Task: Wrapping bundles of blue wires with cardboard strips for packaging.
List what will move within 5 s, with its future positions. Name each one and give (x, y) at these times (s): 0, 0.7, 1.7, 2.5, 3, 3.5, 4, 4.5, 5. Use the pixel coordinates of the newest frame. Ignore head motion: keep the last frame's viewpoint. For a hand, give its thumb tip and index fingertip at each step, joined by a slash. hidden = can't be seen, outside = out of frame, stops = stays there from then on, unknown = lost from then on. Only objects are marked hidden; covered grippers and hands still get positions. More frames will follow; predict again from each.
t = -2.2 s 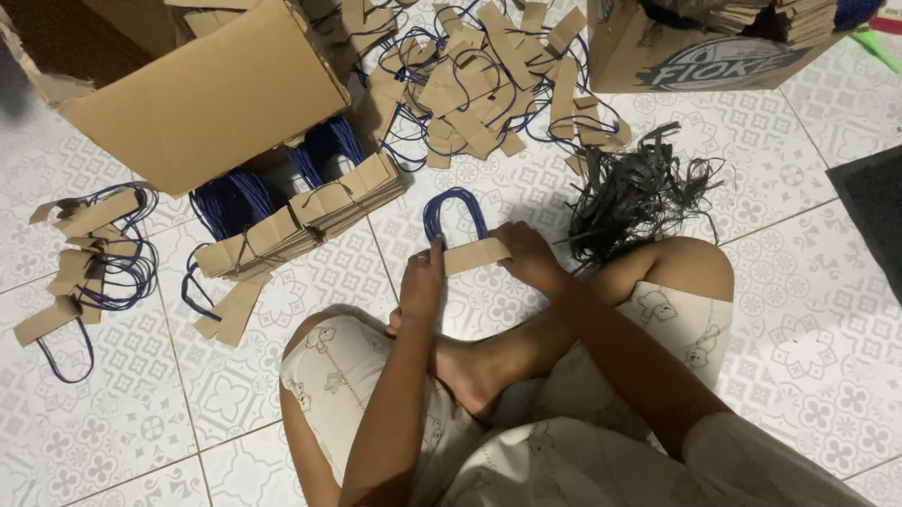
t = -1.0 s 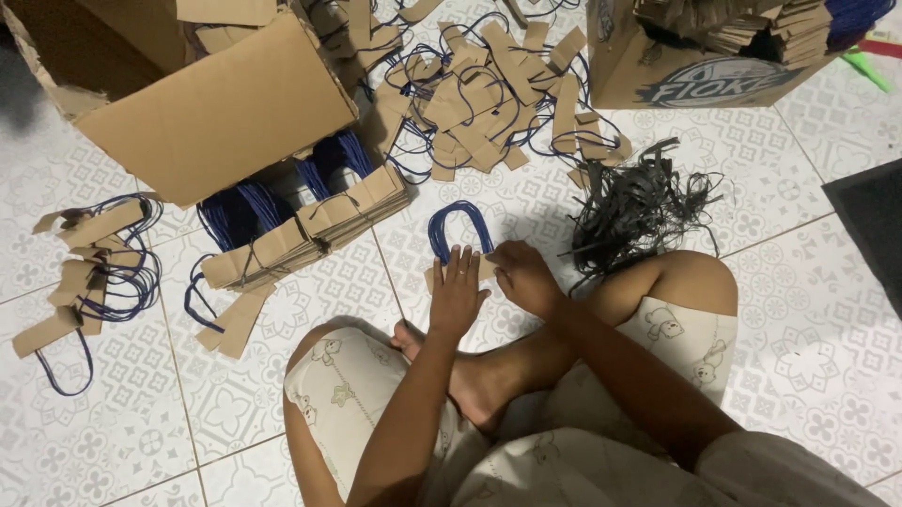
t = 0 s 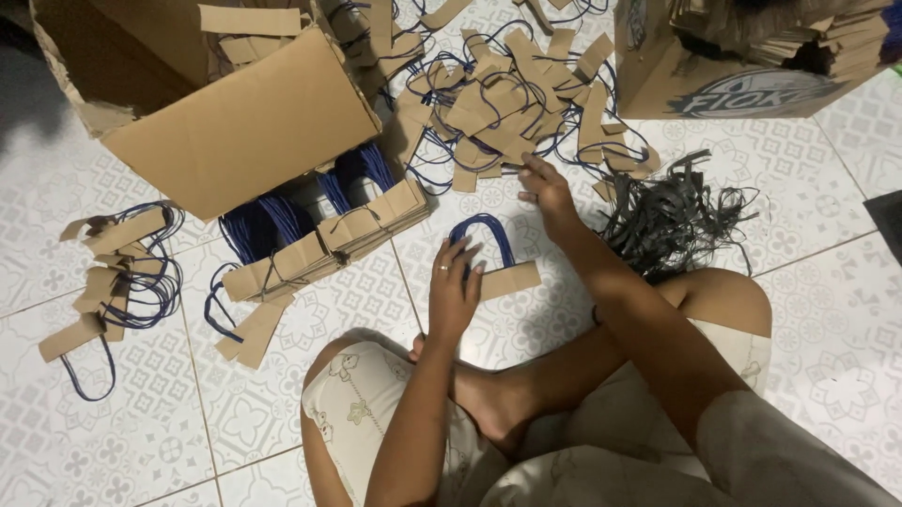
bunch of cardboard strips with blue cord loops: (500, 135) (536, 140) (510, 220) (482, 266) (498, 282) (474, 278) (471, 282) (463, 282) (478, 278)
left hand: (482, 266)/(481, 250) (479, 270)/(479, 253) (490, 252)/(496, 238) (489, 293)/(487, 307) (500, 309)/(497, 303) (467, 291)/(464, 293) (460, 302)/(464, 292) (465, 282)/(465, 268) (466, 288)/(468, 294)
right hand: (519, 173)/(525, 155) (586, 185)/(589, 188) (552, 264)/(554, 242) (542, 262)/(548, 253) (494, 303)/(501, 271) (554, 257)/(544, 276) (524, 283)/(492, 292) (488, 320)/(478, 289) (550, 241)/(542, 243)

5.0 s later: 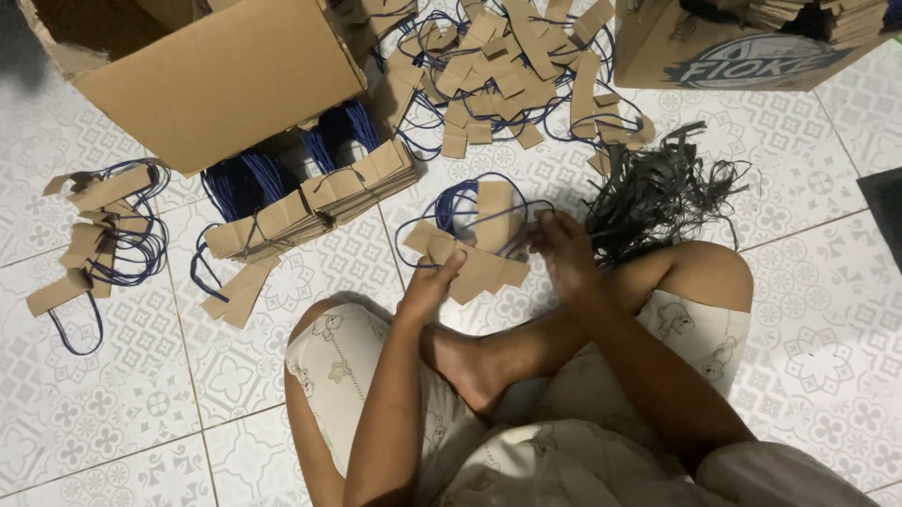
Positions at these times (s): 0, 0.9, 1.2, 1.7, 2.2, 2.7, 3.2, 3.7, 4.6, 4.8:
bunch of cardboard strips with blue cord loops: (472, 249) (464, 231) (462, 243) (461, 247) (463, 240) (464, 235) (464, 239) (468, 243) (485, 275) (483, 289)
left hand: (460, 259)/(462, 265) (472, 259)/(452, 228) (477, 280)/(460, 248) (477, 251)/(460, 247) (402, 244)/(464, 225) (403, 235)/(452, 215) (480, 272)/(464, 225) (486, 274)/(472, 231) (461, 279)/(475, 252) (476, 283)/(492, 282)
right hand: (547, 214)/(539, 216) (529, 228)/(527, 222) (504, 251)/(505, 242) (489, 257)/(506, 238) (491, 253)/(495, 243) (502, 243)/(502, 234) (497, 251)/(509, 238) (488, 266)/(503, 235) (535, 265)/(532, 260) (514, 272)/(507, 262)

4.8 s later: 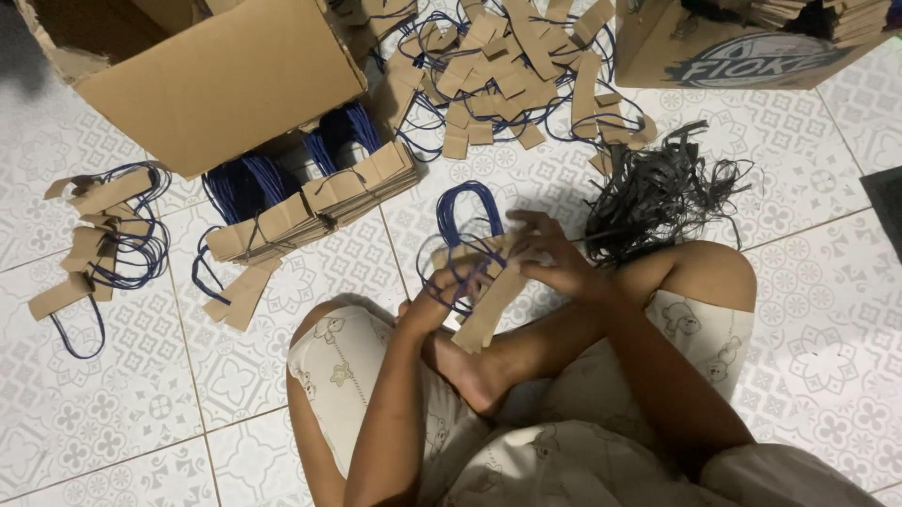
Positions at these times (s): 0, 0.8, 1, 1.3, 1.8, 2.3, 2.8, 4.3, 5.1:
bunch of cardboard strips with blue cord loops: (483, 289) (463, 246) (454, 248) (457, 251) (451, 243) (471, 239) (473, 241) (459, 288) (458, 288)
left hand: (476, 283)/(492, 282) (481, 266)/(468, 224) (477, 262)/(451, 233) (478, 267)/(456, 244) (471, 258)/(448, 236) (435, 222)/(443, 224) (418, 245)/(440, 222) (405, 235)/(435, 266) (412, 236)/(444, 262)
right hand: (514, 271)/(507, 261) (497, 256)/(503, 230) (483, 279)/(485, 240) (481, 286)/(485, 246) (474, 297)/(481, 240) (508, 252)/(506, 241) (512, 252)/(506, 238) (511, 232)/(523, 264) (499, 243)/(485, 244)

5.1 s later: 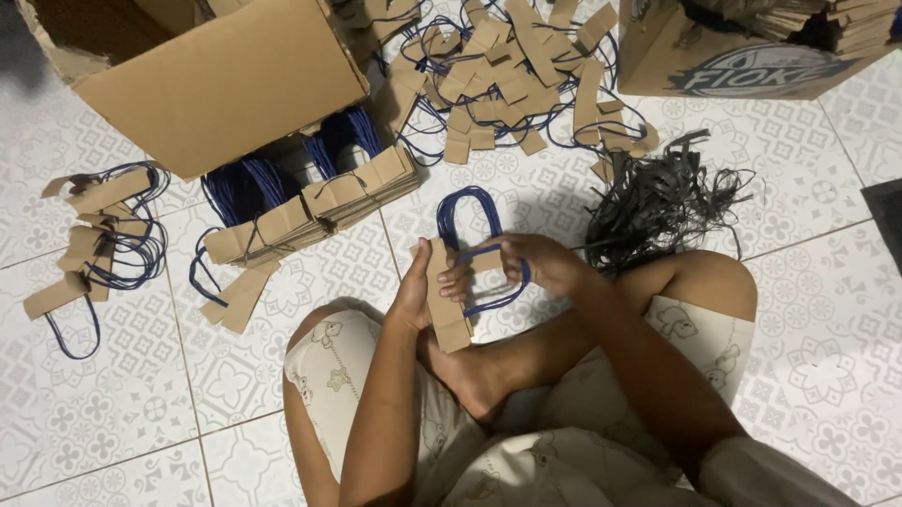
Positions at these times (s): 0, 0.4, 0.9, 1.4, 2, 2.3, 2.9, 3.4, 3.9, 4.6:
bunch of cardboard strips with blue cord loops: (459, 289) (458, 284) (455, 280) (460, 281) (462, 282) (448, 268) (455, 256) (454, 251) (472, 240) (471, 248)
left hand: (414, 236)/(445, 262) (417, 234)/(446, 250) (398, 232)/(428, 253) (406, 235)/(437, 256) (409, 235)/(442, 256) (378, 245)/(415, 248) (396, 247)/(421, 242) (392, 252)/(419, 248) (426, 242)/(425, 229) (437, 265)/(424, 252)
right hand: (500, 244)/(487, 244) (496, 237)/(494, 262) (507, 233)/(501, 253) (514, 228)/(508, 252) (508, 235)/(497, 248) (508, 241)/(507, 218) (473, 289)/(479, 250) (485, 262)/(489, 241) (503, 257)/(504, 248) (505, 248)/(510, 235)

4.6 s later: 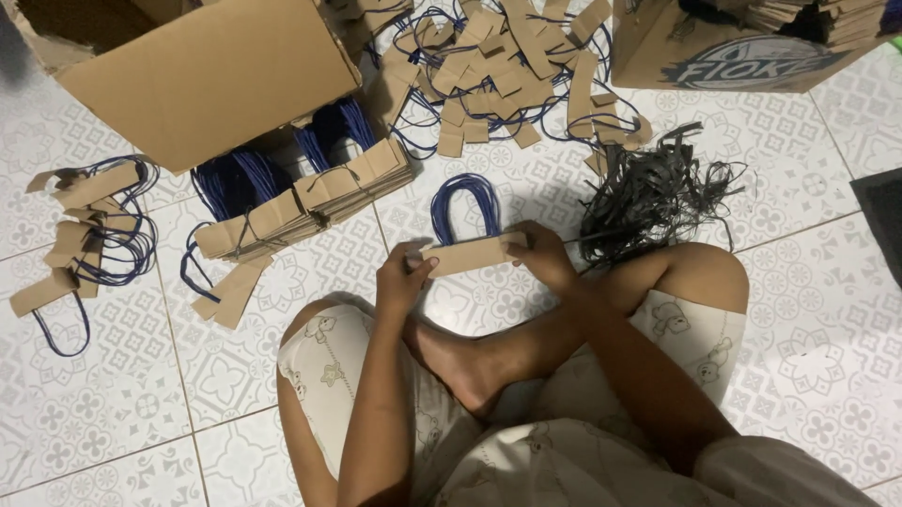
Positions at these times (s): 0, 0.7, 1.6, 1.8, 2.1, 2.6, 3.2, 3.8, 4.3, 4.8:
bunch of cardboard strips with blue cord loops: (469, 244) (468, 243) (474, 243) (473, 241) (472, 241) (480, 228) stops
left hand: (435, 260)/(421, 247) (466, 288)/(433, 239) (436, 243)/(414, 250) (451, 246)/(428, 247) (457, 260)/(424, 248) (453, 287)/(433, 242) (455, 280)/(432, 249) (491, 280)/(488, 233) (495, 275)/(487, 233) (501, 279)/(479, 232)
right hand: (502, 243)/(508, 230) (491, 270)/(501, 222) (531, 209)/(530, 228) (515, 212)/(524, 233) (513, 222)/(519, 232) (504, 270)/(503, 222) (505, 267)/(501, 232) (502, 283)/(498, 242) (503, 283)/(494, 240) (515, 233)/(511, 214)

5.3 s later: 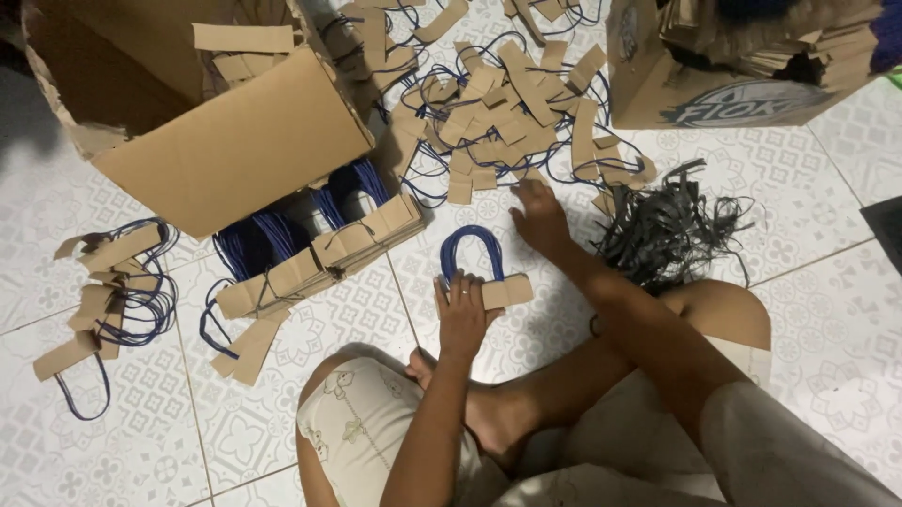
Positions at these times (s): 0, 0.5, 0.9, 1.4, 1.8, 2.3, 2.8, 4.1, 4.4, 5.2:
small bunch of cardboard strips with blue cord loops: (482, 172) (482, 172) (489, 119) (499, 149) (481, 277) (448, 296) (458, 306) (473, 311) (479, 303) (494, 347)
left hand: (506, 313)/(479, 281) (515, 303)/(479, 265) (514, 300)/(487, 264) (485, 285)/(455, 253) (482, 309)/(466, 282) (470, 294)/(468, 288) (490, 307)/(489, 289) (438, 304)/(482, 287) (475, 318)/(487, 286) (481, 341)/(485, 322)
right hand: (512, 210)/(510, 189) (522, 184)/(519, 176) (538, 128)/(534, 123) (561, 143)/(560, 133) (522, 247)/(516, 239) (487, 313)/(482, 278) (489, 337)/(479, 307) (493, 332)/(482, 301) (502, 318)/(492, 293) (518, 284)/(508, 282)

